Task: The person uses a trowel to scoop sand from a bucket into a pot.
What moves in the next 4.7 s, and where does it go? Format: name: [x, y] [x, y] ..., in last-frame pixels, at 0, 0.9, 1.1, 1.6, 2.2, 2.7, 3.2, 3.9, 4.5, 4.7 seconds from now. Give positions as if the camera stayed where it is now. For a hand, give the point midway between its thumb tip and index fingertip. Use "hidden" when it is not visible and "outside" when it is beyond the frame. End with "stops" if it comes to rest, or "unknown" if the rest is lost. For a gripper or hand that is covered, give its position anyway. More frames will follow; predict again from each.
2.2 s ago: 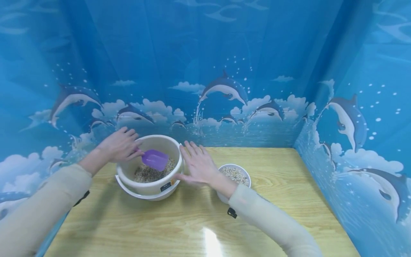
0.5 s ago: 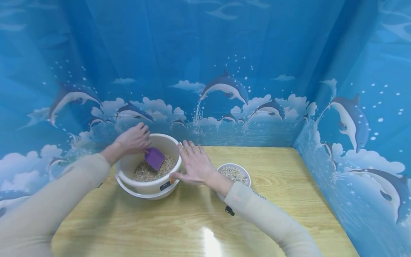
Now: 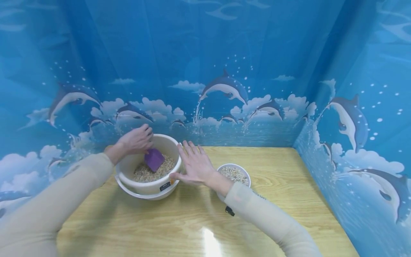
purple plastic trowel: [153, 159] [157, 164] [157, 164] [157, 166] [157, 168] [157, 169] [157, 169] [159, 168] [160, 164] [160, 162]
left hand: [146, 148] [152, 154] [152, 155] [154, 159] [152, 160] [151, 162] [151, 162] [153, 159] [151, 156] [149, 155]

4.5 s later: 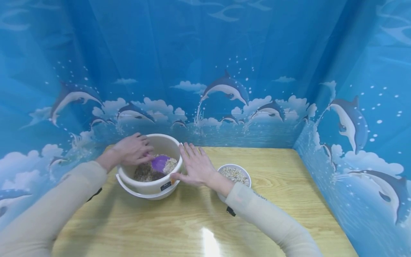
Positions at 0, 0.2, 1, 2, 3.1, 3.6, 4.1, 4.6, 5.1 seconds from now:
purple plastic trowel: [161, 163] [161, 162] [159, 159] [160, 159] [165, 157] [172, 158] [179, 158] [188, 159] [198, 161]
left hand: [152, 155] [151, 155] [147, 153] [148, 153] [151, 152] [158, 152] [163, 154] [175, 154] [184, 154]
right hand: [174, 159] [174, 159] [174, 159] [175, 160] [200, 162] [211, 165] [221, 172] [231, 175] [237, 177]

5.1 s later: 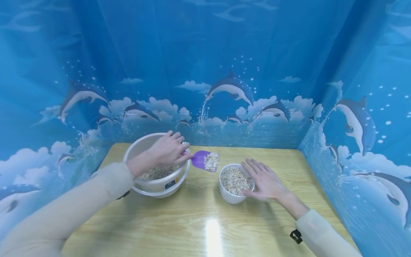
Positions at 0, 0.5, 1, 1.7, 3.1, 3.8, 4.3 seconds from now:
purple plastic trowel: [202, 160] [210, 162] [219, 166] [225, 169] [224, 170] stops
left hand: [189, 153] [197, 155] [206, 159] [215, 162] [215, 161] [214, 161] [213, 159]

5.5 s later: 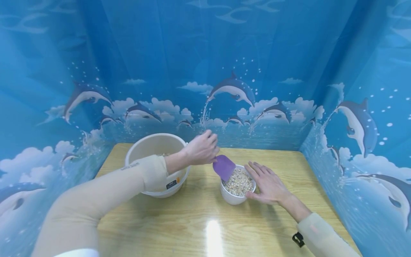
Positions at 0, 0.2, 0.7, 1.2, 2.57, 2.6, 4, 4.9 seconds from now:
purple plastic trowel: [223, 166] [222, 166] [222, 165] [216, 165] [193, 159] [192, 159] [167, 153] [163, 161]
left hand: [213, 156] [213, 155] [210, 155] [203, 156] [177, 152] [176, 152] [151, 147] [150, 153]
right hand: [244, 180] [244, 180] [244, 180] [244, 180] [227, 173] [226, 173] [191, 163] [180, 158]

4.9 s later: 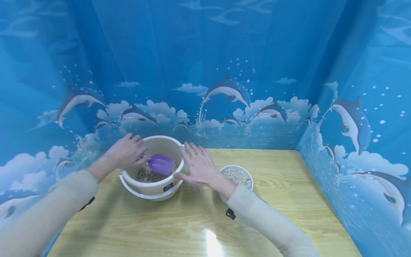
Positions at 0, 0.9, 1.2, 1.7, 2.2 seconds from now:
purple plastic trowel: [159, 163] [161, 170] stops
left hand: [145, 156] [151, 162] [151, 163] [153, 162] [164, 157]

